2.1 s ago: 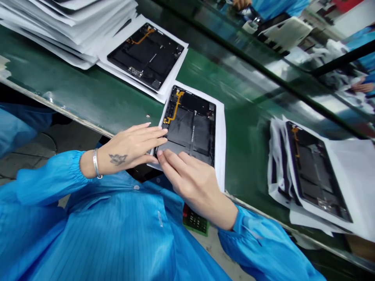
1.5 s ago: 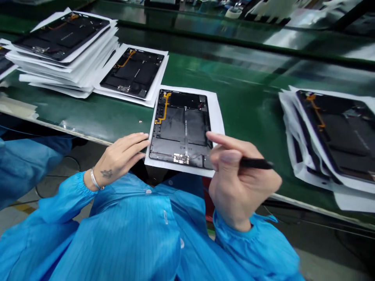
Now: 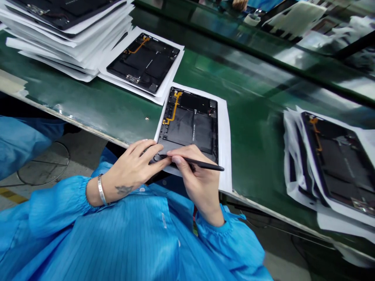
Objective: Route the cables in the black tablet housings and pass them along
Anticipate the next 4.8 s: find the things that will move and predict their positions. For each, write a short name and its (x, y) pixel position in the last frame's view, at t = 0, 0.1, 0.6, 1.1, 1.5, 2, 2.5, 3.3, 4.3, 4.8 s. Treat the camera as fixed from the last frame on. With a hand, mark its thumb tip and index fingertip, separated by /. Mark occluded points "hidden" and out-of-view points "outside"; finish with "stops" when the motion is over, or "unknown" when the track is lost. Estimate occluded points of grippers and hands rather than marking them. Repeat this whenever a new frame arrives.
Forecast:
black plastic pry stick: (196, 162) (195, 163) (195, 165) (214, 176) (215, 181) (269, 189) (213, 194) (213, 195) (242, 192) (237, 182)
left hand: (157, 165)/(170, 156) (158, 165)/(170, 157) (149, 163)/(163, 159) (163, 161)/(171, 158) (164, 162)/(174, 158) (154, 162)/(159, 166) (184, 168)/(189, 160) (182, 169)/(190, 162) (183, 174)/(194, 163) (181, 169)/(190, 163)
right hand: (174, 154)/(166, 157) (174, 154)/(166, 158) (178, 159)/(170, 162) (192, 165)/(185, 165) (189, 170)/(182, 169) (237, 171)/(227, 166) (201, 177)/(197, 169) (204, 177)/(203, 166) (220, 175)/(211, 170) (215, 170)/(202, 170)

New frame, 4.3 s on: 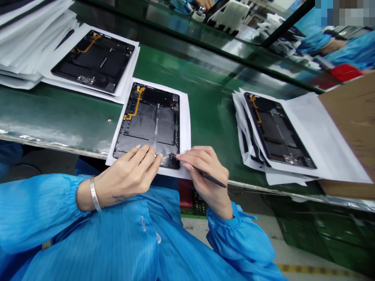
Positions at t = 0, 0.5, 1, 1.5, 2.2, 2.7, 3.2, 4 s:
black plastic pry stick: (202, 173) (195, 165) (193, 165) (191, 157) (207, 158) (211, 160) (212, 159) (193, 165)
left hand: (152, 168)/(161, 156) (150, 164)/(157, 156) stops
right hand: (184, 161)/(176, 159) (177, 158)/(167, 160) (175, 159)/(166, 161) (171, 157)/(165, 160) (190, 154)/(181, 154) (191, 156)/(182, 158) (193, 154)/(185, 157) (174, 161)/(165, 161)

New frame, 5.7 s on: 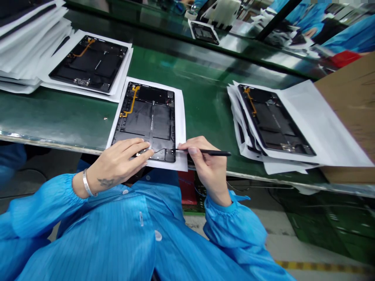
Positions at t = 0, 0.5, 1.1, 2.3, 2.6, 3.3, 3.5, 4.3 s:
black tablet housing on white paper sheet: (146, 122) (146, 122) (147, 122) (85, 33) (87, 41) (89, 59) stops
black plastic pry stick: (203, 151) (169, 172) (154, 173) (169, 156) (168, 156) (201, 167) (192, 168) (161, 168)
left hand: (144, 159)/(152, 152) (124, 160)/(127, 161) (121, 156)/(121, 158) (65, 1)/(65, 6) unknown
right hand: (189, 145)/(178, 149) (169, 158)/(157, 156) (153, 160)/(151, 159) (163, 140)/(160, 145) (163, 140)/(160, 145) (193, 151)/(188, 155) (188, 154)/(183, 158) (154, 158)/(152, 160)

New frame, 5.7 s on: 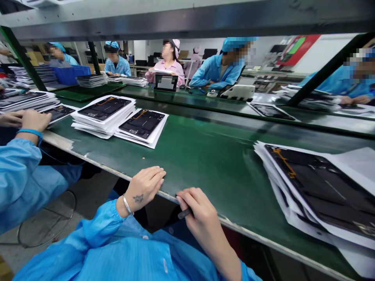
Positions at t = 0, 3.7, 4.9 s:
black tablet housing on white paper sheet: (322, 184) outside (205, 170)
black plastic pry stick: (185, 212) outside (264, 208)
left hand: (162, 179)/(167, 173) (211, 179)/(217, 178) (184, 149)/(181, 153)
right hand: (181, 197)/(176, 200) outside (253, 194)/(225, 189)

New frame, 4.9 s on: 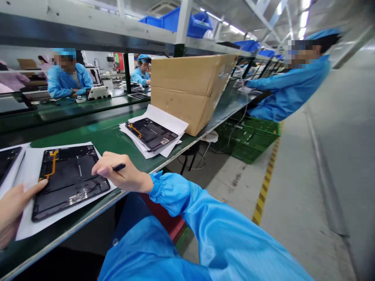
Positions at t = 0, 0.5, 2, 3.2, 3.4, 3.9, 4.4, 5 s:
black tablet housing on white paper sheet: (70, 178) (78, 179) (87, 180) (82, 179) stops
black plastic pry stick: (112, 169) (102, 185) hidden (76, 220) (74, 216) (84, 206) (76, 204) (56, 230)
left hand: (52, 173)/(59, 176) (39, 221)/(48, 217) (40, 237)/(45, 240) (38, 237)/(47, 231) (46, 229)/(48, 232) (50, 230)/(40, 233) (42, 224)/(45, 222) (33, 222)/(37, 213)
right hand: (95, 170)/(92, 178) (86, 189)/(73, 188) (121, 188)/(109, 195) (68, 223)/(46, 227) (66, 218)/(48, 224) (72, 211)/(62, 216) (71, 205)/(54, 210) (52, 220)/(47, 230)

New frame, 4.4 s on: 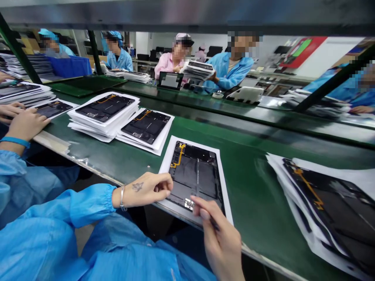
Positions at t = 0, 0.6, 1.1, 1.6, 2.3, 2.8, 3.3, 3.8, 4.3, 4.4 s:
black plastic pry stick: (208, 216) (173, 206) (176, 208) (178, 212) (165, 214) (166, 215) (187, 200) hidden hidden hidden
left hand: (169, 191)/(170, 191) (168, 186)/(172, 182) (169, 188)/(169, 190) (166, 188)/(166, 191) (162, 189)/(164, 188) (155, 194)/(166, 190) (162, 196)/(174, 179) (166, 197)/(176, 183) stops
right hand: (200, 209)/(188, 198) (173, 195)/(168, 198) (174, 194)/(170, 199) (176, 197)/(171, 192) (168, 201)/(165, 189) (168, 201)/(164, 189) (185, 204)/(175, 181) (182, 202)/(167, 186) (180, 202)/(166, 189) (180, 201)/(167, 190)

